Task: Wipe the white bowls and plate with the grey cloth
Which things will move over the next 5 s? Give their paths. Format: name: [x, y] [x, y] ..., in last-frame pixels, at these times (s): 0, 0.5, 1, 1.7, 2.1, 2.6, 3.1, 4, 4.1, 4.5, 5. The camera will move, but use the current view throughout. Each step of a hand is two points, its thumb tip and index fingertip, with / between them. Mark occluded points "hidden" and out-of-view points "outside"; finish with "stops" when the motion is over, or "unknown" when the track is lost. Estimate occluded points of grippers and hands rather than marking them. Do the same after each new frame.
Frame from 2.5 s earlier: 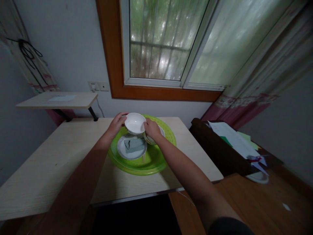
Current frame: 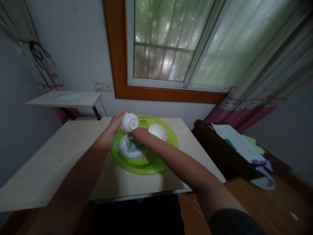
grey cloth: [134, 145] [135, 147] [135, 149] [141, 127] [140, 122] [134, 121] [134, 124] [131, 126] [133, 117] [132, 124] [129, 120]
right hand: [134, 137]/[134, 137] [133, 139]/[135, 138] [136, 146]/[135, 144] [144, 118]/[145, 115] [143, 114]/[146, 113] [132, 123]/[132, 117] [133, 121]/[131, 113] [130, 124]/[130, 113] [128, 128]/[126, 116] [131, 124]/[129, 114] [128, 126]/[127, 115]

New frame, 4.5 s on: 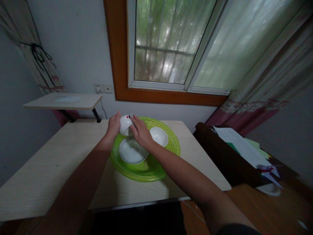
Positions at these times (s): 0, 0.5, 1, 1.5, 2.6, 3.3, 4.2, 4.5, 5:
left hand: [120, 111]/[122, 119] [123, 112]/[124, 120] [123, 113]/[125, 121] [122, 112]/[125, 121] [125, 113]/[126, 121] [125, 113]/[126, 122] [123, 113]/[126, 121] [124, 114]/[126, 121] [121, 113]/[125, 120]

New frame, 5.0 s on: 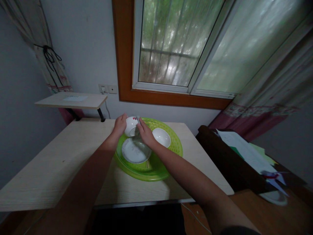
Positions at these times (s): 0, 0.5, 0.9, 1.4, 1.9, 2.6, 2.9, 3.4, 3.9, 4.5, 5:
white bowl with red pattern: [132, 127] [129, 128] [131, 127] [131, 126] [128, 124] [133, 124] [137, 122] [140, 123] [137, 123] [137, 123] [136, 120]
grey cloth: [138, 129] [134, 120] [136, 126] [137, 128] [134, 120] [143, 124] [147, 122] [148, 121] [141, 122] [142, 124] [142, 126]
left hand: [125, 114]/[128, 121] [126, 114]/[128, 121] [126, 114]/[128, 121] [124, 113]/[127, 120] [122, 113]/[125, 119] [121, 112]/[123, 118] [129, 114]/[131, 117] [140, 130]/[138, 118] [139, 129]/[135, 122] [138, 130]/[135, 122] [137, 126]/[132, 119]
right hand: [137, 124]/[137, 118] [131, 129]/[130, 120] [136, 126]/[136, 118] [136, 124]/[137, 116] [127, 134]/[126, 122] [135, 126]/[141, 118] [138, 125]/[145, 114] [143, 127]/[145, 114] [142, 127]/[138, 117] [141, 123]/[140, 117] [143, 121]/[142, 115]

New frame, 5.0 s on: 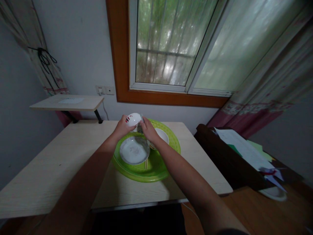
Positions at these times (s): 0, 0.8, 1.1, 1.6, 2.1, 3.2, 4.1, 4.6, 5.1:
grey cloth: [140, 127] [140, 127] [139, 118] [141, 127] [139, 127] [138, 123] [139, 125] [141, 126] [138, 118]
right hand: [140, 121]/[140, 116] [141, 120]/[140, 116] [134, 127]/[133, 119] [141, 120]/[140, 116] [140, 121]/[140, 116] [137, 124]/[134, 117] [139, 123]/[137, 116] [141, 121]/[139, 115] [133, 128]/[131, 120]

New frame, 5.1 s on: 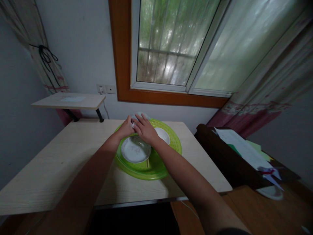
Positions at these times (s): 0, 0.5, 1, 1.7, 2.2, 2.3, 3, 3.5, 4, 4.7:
grey cloth: [140, 117] [142, 127] [137, 116] [139, 116] [142, 125] [140, 125] [143, 125] [148, 121] [146, 121] [138, 115]
left hand: [137, 129]/[133, 122] [138, 127]/[132, 120] [135, 123]/[128, 117] [136, 126]/[131, 120] [138, 127]/[132, 120] [138, 128]/[133, 121] [137, 126]/[130, 118] [136, 123]/[130, 116] [141, 128]/[135, 119] [135, 123]/[130, 116]
right hand: [135, 126]/[133, 119] [145, 118]/[143, 114] [136, 124]/[134, 114] [134, 126]/[131, 118] [144, 118]/[142, 113] [141, 121]/[138, 115] [144, 118]/[144, 112] [142, 121]/[146, 112] [141, 126]/[142, 114] [135, 126]/[132, 117]

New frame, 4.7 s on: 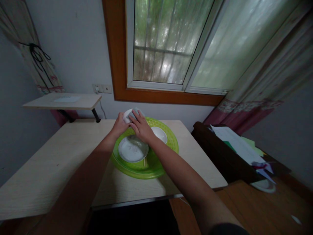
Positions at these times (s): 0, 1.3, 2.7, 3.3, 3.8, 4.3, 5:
grey cloth: [134, 115] [140, 126] [135, 117] [138, 119] [136, 118] [140, 124] [139, 124]
right hand: [131, 125]/[128, 116] [141, 117]/[140, 113] [134, 122]/[132, 114] [134, 123]/[132, 116] [137, 120]/[136, 112] [138, 120]/[138, 112] [139, 119]/[138, 112]

